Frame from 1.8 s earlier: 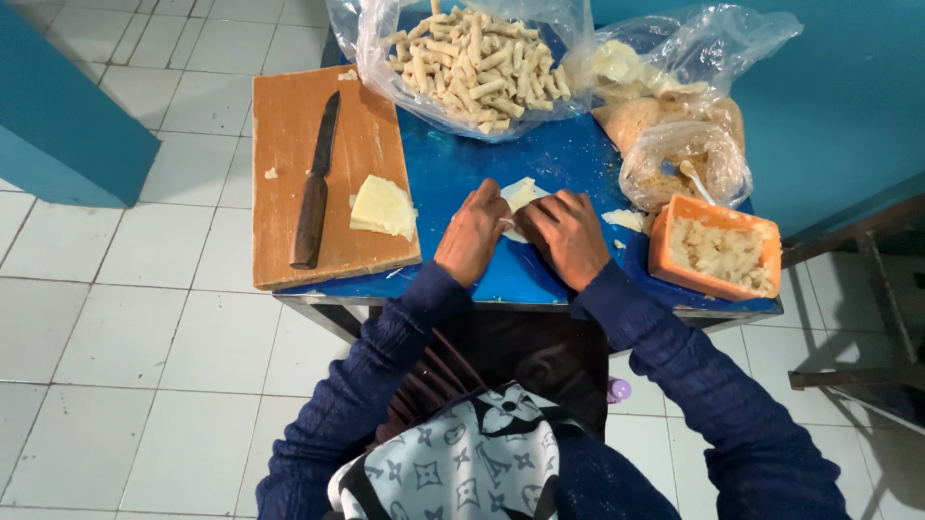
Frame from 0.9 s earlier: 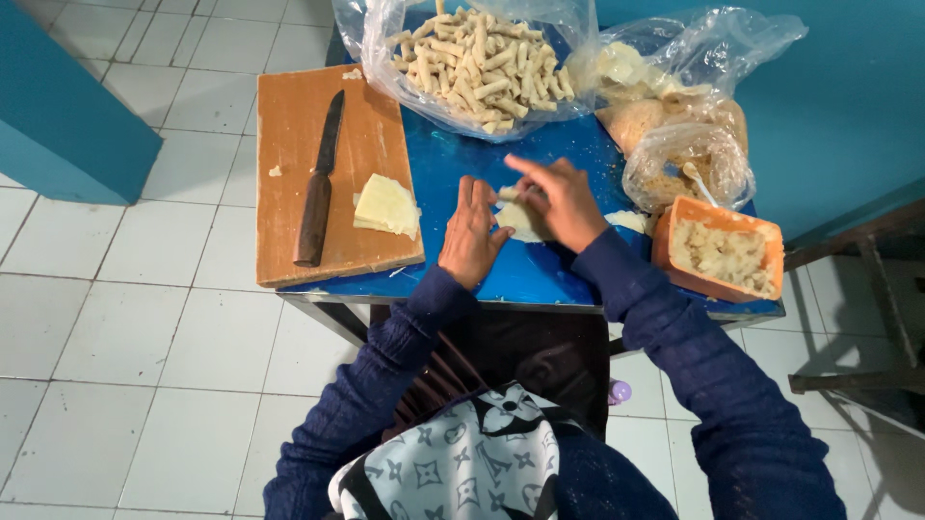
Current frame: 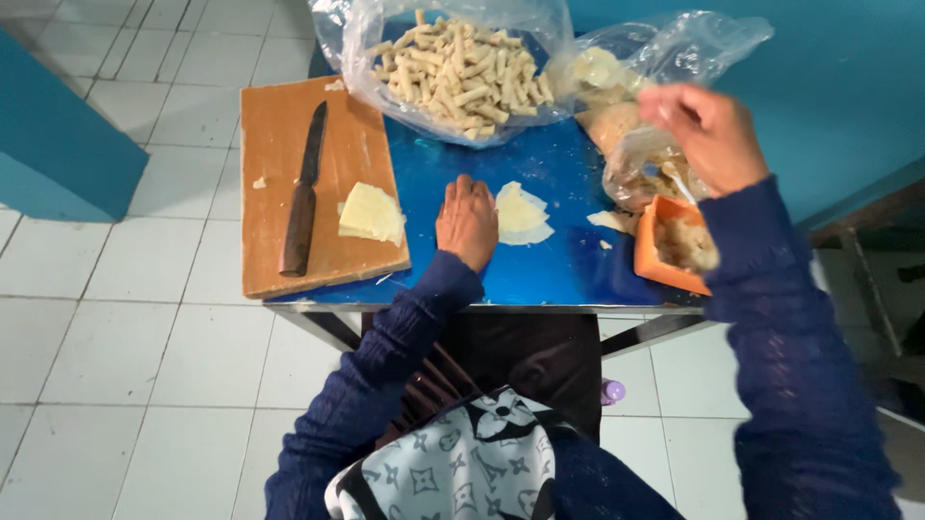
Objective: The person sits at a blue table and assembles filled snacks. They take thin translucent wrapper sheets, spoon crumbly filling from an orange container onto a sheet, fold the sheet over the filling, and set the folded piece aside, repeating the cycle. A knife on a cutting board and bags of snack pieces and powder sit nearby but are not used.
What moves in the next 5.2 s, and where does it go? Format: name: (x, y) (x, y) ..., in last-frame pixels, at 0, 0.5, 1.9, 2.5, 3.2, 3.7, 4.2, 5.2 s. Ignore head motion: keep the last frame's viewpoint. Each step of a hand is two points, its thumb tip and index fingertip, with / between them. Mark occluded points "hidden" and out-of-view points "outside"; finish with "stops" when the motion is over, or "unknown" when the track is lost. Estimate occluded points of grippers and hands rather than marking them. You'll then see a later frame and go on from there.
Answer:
white plastic spoon: (676, 179) (678, 182) (674, 178) (544, 253) (543, 262) (683, 179) stops
thin wrapper sheet: (519, 214) (529, 215) (508, 251) (509, 252) (512, 256) (516, 253) (513, 256) (510, 259)
left hand: (493, 205)/(485, 198) (518, 194)/(510, 186) (486, 272)/(475, 243) (485, 271)/(475, 260) (492, 267)/(487, 257) (500, 271)/(499, 251) (500, 287)/(497, 257) (510, 291)/(506, 264)
right hand: (661, 110)/(646, 96) (671, 179)/(677, 169) (696, 185)/(689, 178) (567, 250)/(558, 245) (575, 268)/(554, 257) (612, 236)/(599, 227) (549, 267)/(553, 263) (530, 263)/(531, 261)

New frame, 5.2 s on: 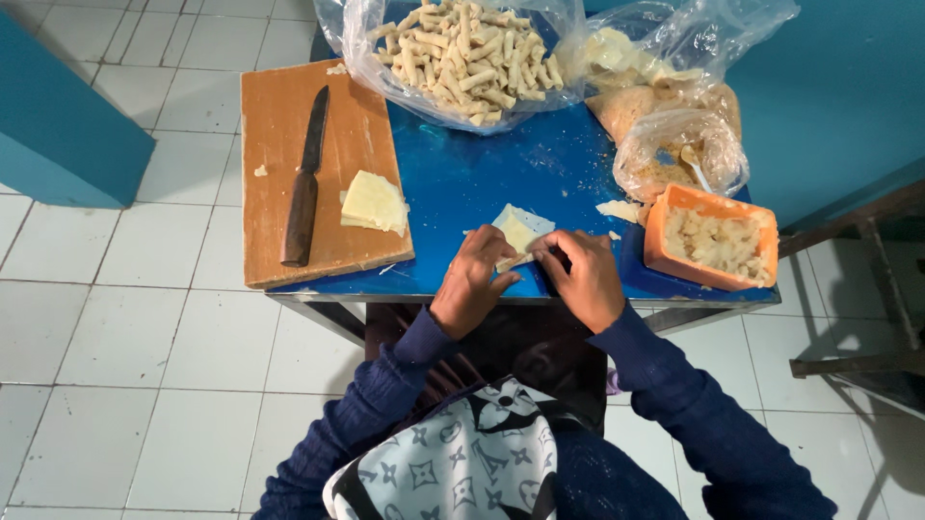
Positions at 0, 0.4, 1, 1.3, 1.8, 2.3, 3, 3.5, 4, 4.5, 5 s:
white plastic spoon: (695, 165) (695, 165) (695, 165) (695, 165) (695, 165) (695, 165) (695, 165) (695, 166) (694, 168) (685, 170) (675, 168)
thin wrapper sheet: (516, 248) (517, 241) (516, 240) (516, 245) (513, 240) (508, 233) (513, 214) hidden hidden hidden hidden
thin wrapper sheet: hidden hidden hidden hidden hidden hidden (517, 239) (527, 233) (557, 217) (518, 250) (517, 251)
left hand: (516, 280)/(512, 253) (508, 245)/(509, 242) (510, 255)/(505, 249) (506, 250)/(504, 244) (502, 240)/(504, 236) (497, 247)/(494, 224) (498, 247)/(488, 229) (501, 242)/(498, 232) (544, 218)/(542, 197) (502, 255)/(494, 222) (494, 266)/(486, 234)
right hand: (537, 252)/(538, 250) (530, 251)/(524, 244) (524, 248)/(521, 242) (522, 251)/(522, 242) (519, 247)/(523, 234) (532, 244)/(521, 226) (522, 217)/(508, 174) (580, 40)/(577, 8) (691, 176)/(700, 174) (680, 168)/(681, 163) (697, 176)/(687, 170)

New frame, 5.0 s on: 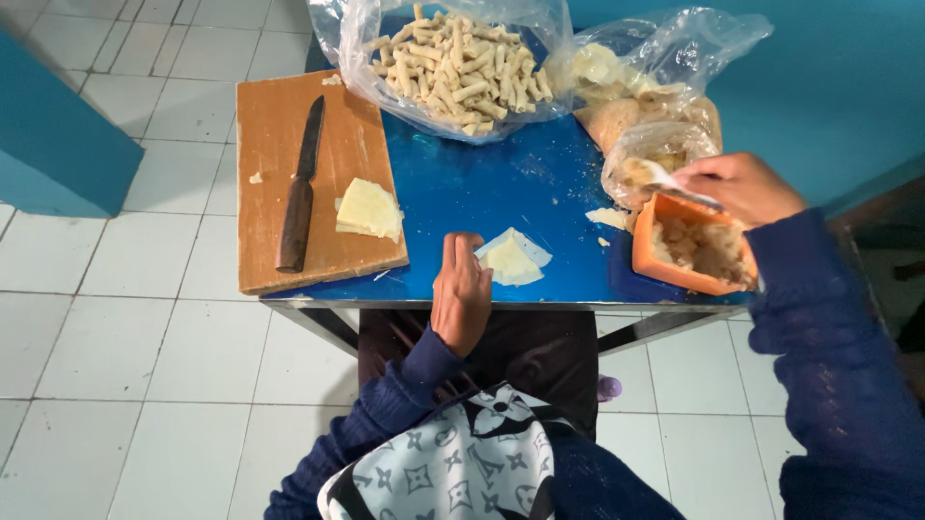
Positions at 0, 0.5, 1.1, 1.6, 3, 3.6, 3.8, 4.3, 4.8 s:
white plastic spoon: (661, 178) (529, 264) (608, 217) (683, 172) stops
left hand: (486, 273)/(478, 241) (486, 266)/(479, 248) (492, 267)/(494, 243) (505, 288)/(503, 254) (502, 259)/(502, 258) (498, 264)/(500, 260) (502, 267)/(502, 255) (494, 255)/(500, 249) (499, 269)/(506, 255)
right hand: (682, 186)/(672, 180) (545, 269)/(548, 265) (654, 215)/(654, 215) (546, 280)/(554, 272) (521, 260)/(521, 256) (514, 268)/(515, 260) (514, 263)/(514, 258) (511, 262)/(517, 255) (514, 258)/(520, 251)

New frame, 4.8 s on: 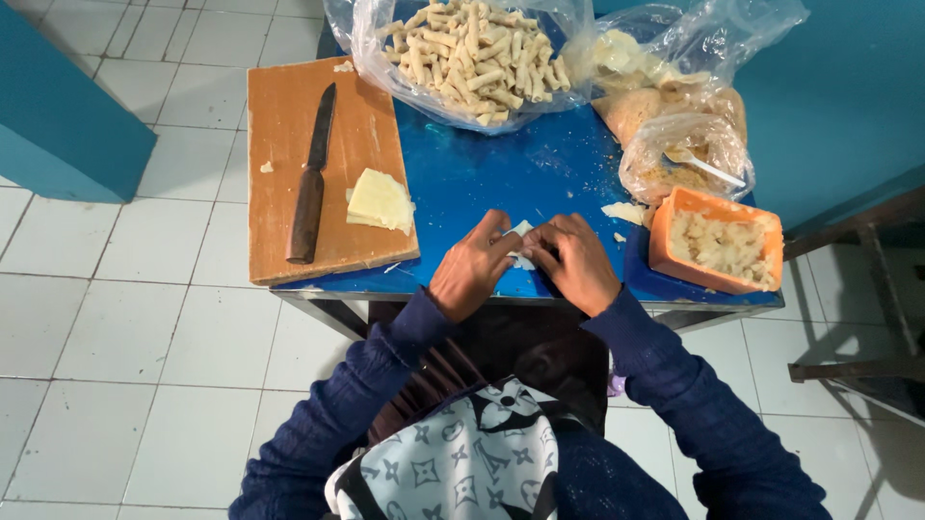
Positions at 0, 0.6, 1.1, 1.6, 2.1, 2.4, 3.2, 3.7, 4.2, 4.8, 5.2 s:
thin wrapper sheet: (520, 247) (517, 247) (515, 245) (515, 247) (531, 268) (534, 271) (533, 252) (533, 248) (560, 254) hidden hidden
thin wrapper sheet: hidden hidden hidden hidden (528, 253) (528, 253) (528, 253) (528, 253) (528, 253) (534, 250) (561, 265)
left hand: (509, 262)/(518, 248) (507, 263)/(506, 253) (512, 254)/(507, 235) (494, 248)/(498, 243) (506, 259)/(502, 246) (530, 276)/(529, 262) (527, 259)/(533, 243) (527, 258)/(526, 229) (510, 249)/(499, 223) (513, 244)/(504, 242) (538, 252)/(528, 248)
right hand: (525, 251)/(532, 244) (522, 249)/(527, 247) (523, 249)/(527, 247) (526, 251)/(527, 245) (546, 272)/(545, 266) (547, 272)/(545, 263) (561, 264)/(548, 248) (551, 256)/(541, 246) (578, 267)/(574, 258) (556, 38)/(546, 24) (711, 148)/(708, 149)

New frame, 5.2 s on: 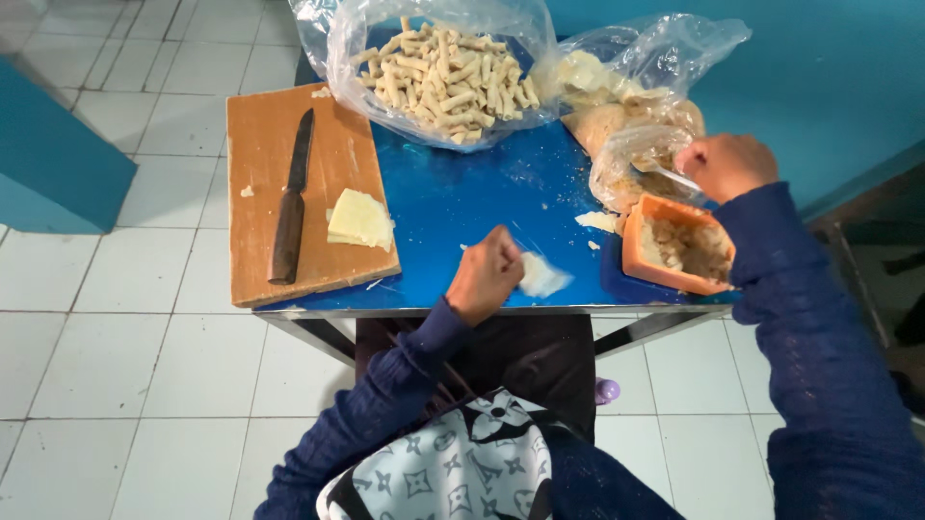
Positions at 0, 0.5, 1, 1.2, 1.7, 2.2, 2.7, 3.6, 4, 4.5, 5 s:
white plastic spoon: (671, 173) (665, 167) (671, 170) (654, 190) (533, 273) (535, 280) (670, 164) (670, 178) stops
thin wrapper sheet: (539, 274) (516, 274) (513, 275) (513, 275) (510, 276) (511, 276) (521, 277) (509, 275) stops
left hand: (520, 263)/(510, 261) (489, 272)/(485, 254) (483, 272)/(477, 243) (485, 274)/(476, 244) (489, 273)/(485, 242) (495, 270)/(492, 239) (505, 276)/(502, 243) (513, 302)/(512, 267) (511, 286)/(512, 276) (507, 273)/(505, 269) (512, 270)/(506, 266)
right hand: (680, 157)/(677, 158) (681, 166)/(673, 173) (687, 173)/(682, 170) (678, 200)/(670, 191) (559, 281)/(557, 274) (562, 287)/(553, 275) (684, 171)/(676, 172) (534, 292)/(526, 277) (529, 270)/(532, 265) (520, 284)/(519, 269) (523, 270)/(521, 261)

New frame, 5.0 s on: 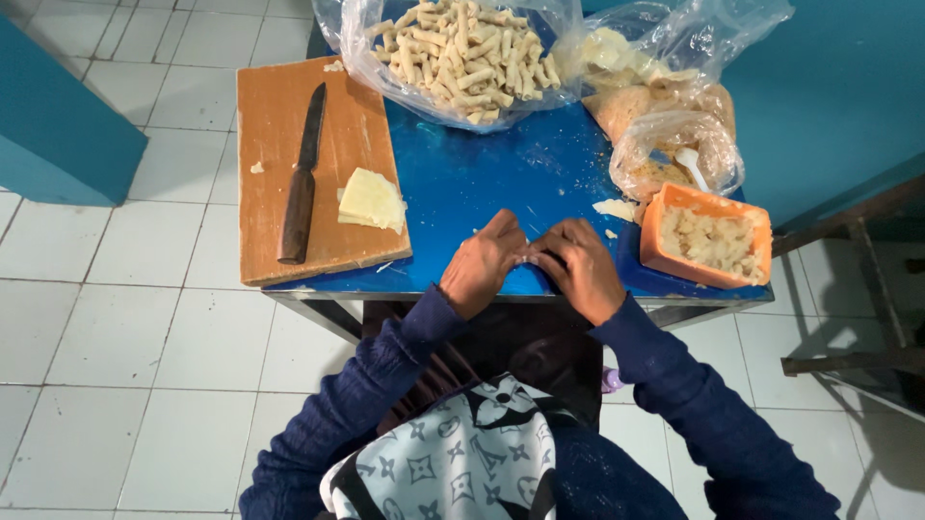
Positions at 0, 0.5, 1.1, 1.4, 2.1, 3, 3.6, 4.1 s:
thin wrapper sheet: (525, 256) (527, 260) (532, 260) (530, 250) (498, 58) hidden hidden hidden
stack of pale yellow wrapper sheets: (371, 201) (371, 201) (371, 201) (371, 201) (386, 199) (486, 206) (510, 239) (505, 238)
left hand: (523, 256)/(517, 251) (521, 264)/(521, 252) (527, 268)/(530, 253) (527, 253)/(529, 242) (381, 204)/(359, 166) (463, 220)/(452, 197) (496, 226)/(501, 224) (479, 225)/(503, 226)
right hand: (534, 256)/(532, 248) (538, 266)/(541, 257) (549, 263)/(546, 253) (550, 263)/(543, 246) (495, 63)/(510, 65) (499, 214)/(498, 192) (532, 252)/(526, 239) (526, 239)/(523, 228)

